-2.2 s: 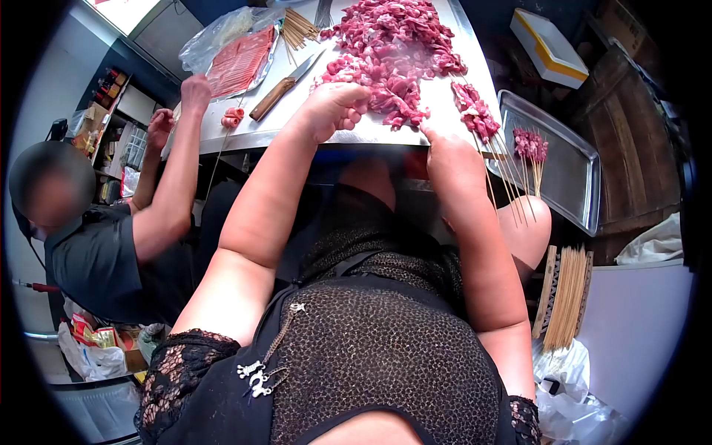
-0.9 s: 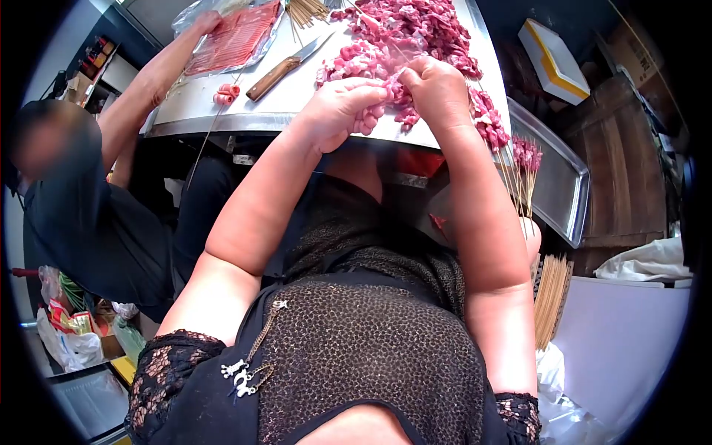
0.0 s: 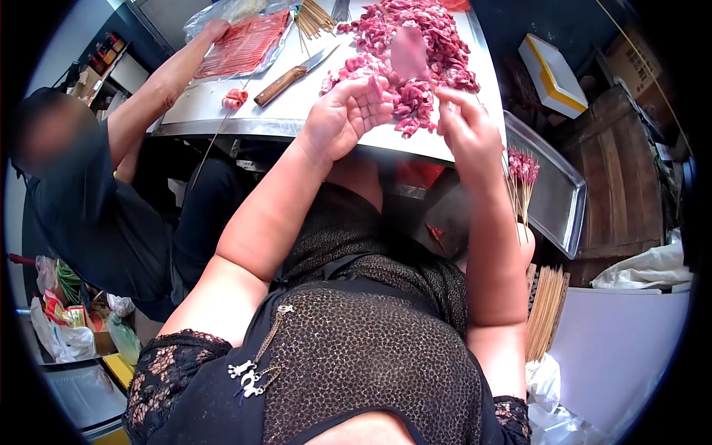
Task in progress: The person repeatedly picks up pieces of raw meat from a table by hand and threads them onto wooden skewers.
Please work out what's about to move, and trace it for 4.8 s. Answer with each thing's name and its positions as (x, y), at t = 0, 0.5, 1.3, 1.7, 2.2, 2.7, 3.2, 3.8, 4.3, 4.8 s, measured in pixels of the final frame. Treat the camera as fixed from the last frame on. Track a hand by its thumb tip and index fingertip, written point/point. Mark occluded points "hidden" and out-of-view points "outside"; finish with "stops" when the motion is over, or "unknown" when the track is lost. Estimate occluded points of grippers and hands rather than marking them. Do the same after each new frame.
wooden skewer with meat: hidden (423, 140) (422, 148) (422, 149) (423, 150) (431, 145) (430, 149) (419, 141) (420, 160) hidden
piece of raw meat: (378, 83) (394, 72) (394, 86) (409, 97) hidden hidden hidden hidden hidden hidden
piece of raw meat: hidden hidden hidden hidden (395, 75) (414, 91) (411, 102) (411, 122) hidden hidden
left hand: (364, 80)/(378, 82) (380, 70)/(399, 70) (381, 88)/(399, 83) (396, 97)/(411, 92) (390, 74)/(404, 75) (409, 89)/(421, 88) (400, 85)/(415, 83) (411, 96)/(424, 100) (414, 95)/(433, 103) (410, 102)/(413, 86)
right hand: (443, 108)/(437, 92) (446, 183)/(443, 164) (440, 189)/(439, 172) (440, 192)/(438, 174) (440, 195)/(439, 179) (448, 192)/(447, 173) (446, 196)/(445, 178) (440, 195)/(440, 175) (428, 202)/(426, 183) (491, 195)/(521, 173)

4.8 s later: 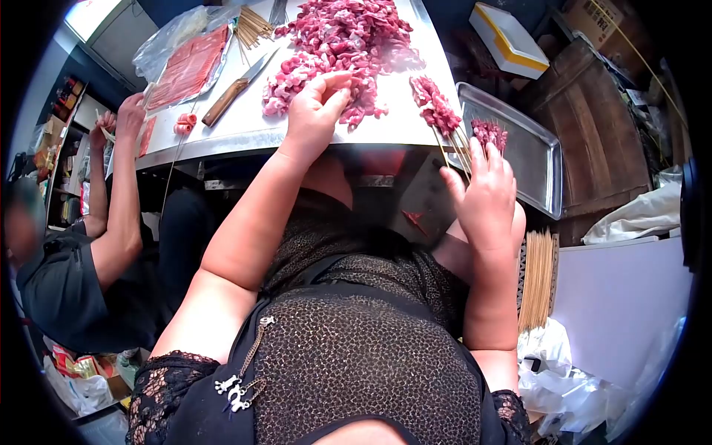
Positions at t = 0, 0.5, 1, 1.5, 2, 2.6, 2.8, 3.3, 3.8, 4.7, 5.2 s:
bunch of meat skewers: (443, 120) (525, 121) (499, 148) stops
bunch of bare wooden skewers: hidden hidden hidden hidden (575, 264) (397, 85) (423, 98) (423, 111) (419, 114) (412, 108) (414, 108)
wooden skewer with meat: hidden hidden hidden hidden hidden (382, 99) (386, 96) (383, 111) (378, 116) stops
piece of raw meat: hidden hidden hidden hidden hidden (314, 66) (324, 67) (347, 64) (344, 66) (359, 83) (350, 74)
left hand: (347, 92)/(348, 76) (364, 108)/(371, 100) (359, 107)/(369, 105) (337, 77)/(339, 68) (349, 118)/(337, 112) (309, 72)/(316, 67) (322, 63)/(330, 67) (339, 64)/(350, 64) (340, 64)/(351, 63) (348, 80)/(366, 80) (347, 71)/(355, 64)
right hand: (450, 171)/(479, 142) (528, 173)/(531, 166) (542, 209)/(542, 207) (531, 299)/(528, 301) (560, 278)/(561, 280) (398, 148)/(392, 129) (409, 154)/(412, 152) (414, 167)/(411, 159) (412, 173)/(408, 164) (405, 170)/(400, 163) (406, 168)/(401, 162)

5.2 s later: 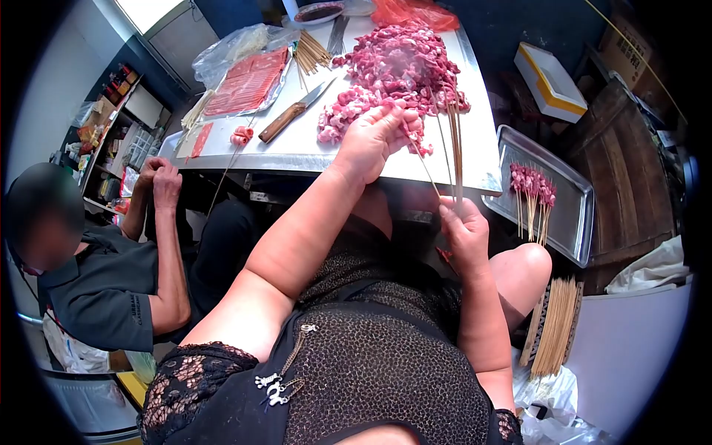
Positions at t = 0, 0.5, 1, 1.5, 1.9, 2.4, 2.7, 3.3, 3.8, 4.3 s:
bunch of bare wooden skewers: (456, 152) (454, 153) (458, 155) (452, 156) (450, 156) (459, 159) (512, 146) (459, 154) (447, 155) (447, 157)
wooden skewer with meat: (421, 159) (423, 162) (425, 163) (422, 171) (412, 174) (419, 172) (474, 151) (426, 160) (416, 167) (418, 168)
piece of raw meat: (402, 116) (406, 127) (404, 123) (400, 138) (396, 147) (419, 170) (475, 156) (429, 165) (421, 176) (423, 178)
piece of raw meat: hidden hidden hidden hidden hidden hidden hidden (385, 93) (384, 100) (391, 106)
left hand: (399, 113)/(407, 107) (400, 116)/(415, 120) (394, 110)/(408, 109) (394, 122)/(409, 130) (390, 128)/(393, 137) (417, 150)/(423, 153) (449, 136)/(444, 137) (383, 98)/(391, 95) (381, 99)/(392, 101) (387, 104)/(403, 110)
right hand: (443, 209)/(440, 202) (444, 209)/(441, 202) (443, 209)/(441, 200) (447, 214)/(443, 206) (435, 218)/(432, 209) (432, 211)/(430, 202) (477, 190)/(474, 183) (442, 201)/(438, 194) (434, 206)/(430, 200) (432, 207)/(428, 201)

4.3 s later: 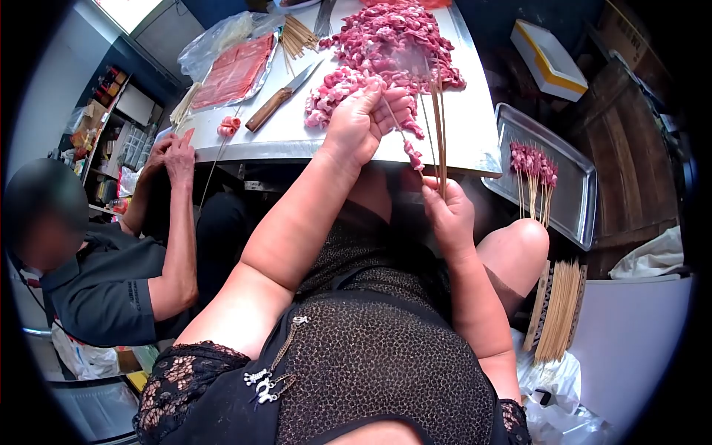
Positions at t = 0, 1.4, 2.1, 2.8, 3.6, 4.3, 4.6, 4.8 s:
bunch of bare wooden skewers: (439, 136) (447, 138) (456, 134) (492, 128) (487, 128) (471, 140) (446, 136) (444, 137)
wooden skewer with meat: (409, 149) (414, 150) (420, 146) (453, 130) (449, 135) (437, 142) (417, 151) (417, 151)
piece of raw meat: (415, 159) (420, 160) (422, 153) (456, 143) (452, 146) (441, 151) (424, 163) (423, 164)
piece of raw meat: (377, 85) (382, 86) (416, 133) (452, 117) (447, 120) (433, 126) (410, 138) (411, 139)
left hand: (373, 83)/(390, 89) (369, 84)/(387, 84) (407, 119)/(423, 119) (402, 100)/(387, 99) (386, 85)/(377, 79) (381, 86)/(391, 88) (374, 78)/(384, 83) (378, 80)/(385, 81)
right hand: (425, 189)/(422, 183) (432, 191)/(428, 183) (429, 185)/(426, 177) (460, 176)/(458, 167) (455, 180)/(453, 171) (449, 183)/(446, 175) (436, 190)/(434, 182) (433, 192)/(430, 185)

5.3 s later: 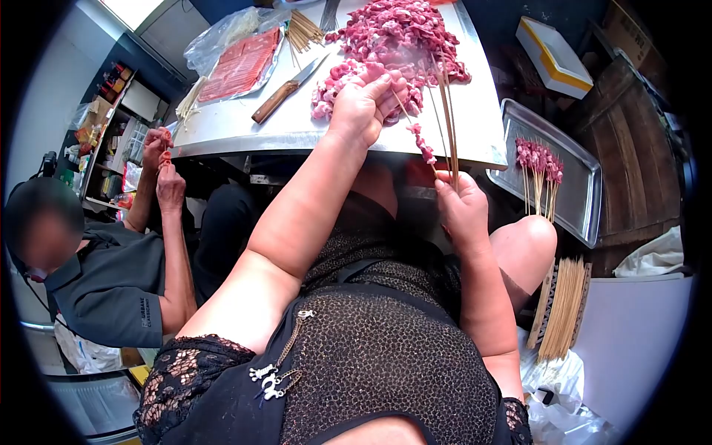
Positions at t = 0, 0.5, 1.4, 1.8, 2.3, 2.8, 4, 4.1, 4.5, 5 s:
bunch of bare wooden skewers: (449, 128) (451, 129) (457, 130) (463, 128) (454, 128) (460, 130) (491, 86) (521, 109) (487, 83) (428, 130)
wooden skewer with meat: (423, 142) (422, 142) (426, 139) (426, 138) (427, 139) (421, 135) (443, 120) (483, 98) (473, 127) (473, 127)
piece of raw meat: (394, 79) (401, 84) (399, 85) (413, 100) (407, 96) (412, 112) hidden hidden hidden hidden
left hand: (387, 75)/(385, 70) (398, 85)/(400, 81) (394, 79)/(405, 83) (400, 90)/(415, 94) (397, 85)/(413, 88) (405, 97)/(419, 102) (436, 74)/(447, 85) (417, 71)/(412, 68) (363, 77)/(373, 89) (363, 74)/(379, 76)
right hand: (439, 182)/(435, 177) (438, 181)/(435, 175) (444, 179)/(442, 171) (442, 182)/(439, 174) (446, 182)/(443, 175) (440, 180)/(432, 170) (458, 172)/(453, 163) (492, 162)/(488, 152) (484, 152)/(468, 163) (430, 181)/(423, 177)

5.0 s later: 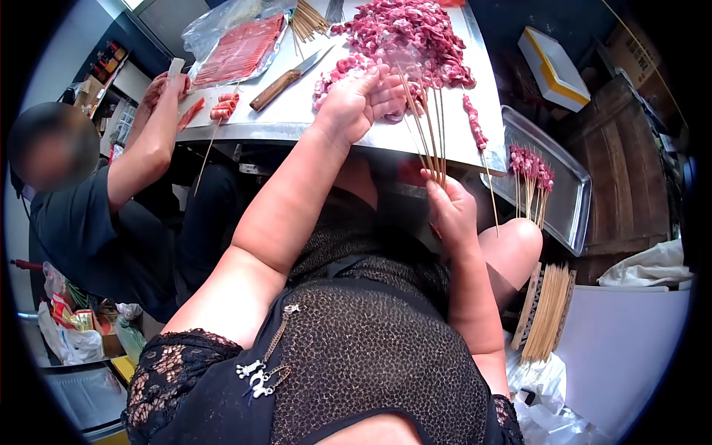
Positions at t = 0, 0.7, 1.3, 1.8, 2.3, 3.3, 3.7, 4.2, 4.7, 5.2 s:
bunch of bare wooden skewers: (434, 131) (452, 138) (440, 141) (455, 143) (450, 144) (451, 146) (455, 145) (432, 149) (434, 134) (416, 144)
wooden skewer with meat: (412, 139) (416, 140) (409, 140) (421, 140) (417, 143) (418, 146) (420, 147) (400, 158) (397, 136) (389, 143)
piece of raw meat: (378, 72) (394, 75) (392, 77) (410, 91) (399, 77) (393, 76) (401, 84) (386, 116) (387, 112) (380, 112)
left hand: (374, 69)/(389, 73) (386, 73)/(399, 77) (385, 77)/(398, 80) (406, 95)/(418, 90) (393, 73)/(403, 75) (383, 71)/(395, 72) (387, 78)/(404, 82) (379, 100)/(388, 103) (373, 90)/(388, 87) (369, 89)/(382, 94)
right hand: (432, 181)/(425, 177) (440, 192)/(438, 180) (425, 191)/(424, 179) (434, 189)/(431, 176) (433, 192)/(428, 179) (434, 193)/(430, 181) (440, 192)/(436, 181) (418, 197)/(412, 188) (415, 183)/(410, 173) (406, 188)/(400, 179)

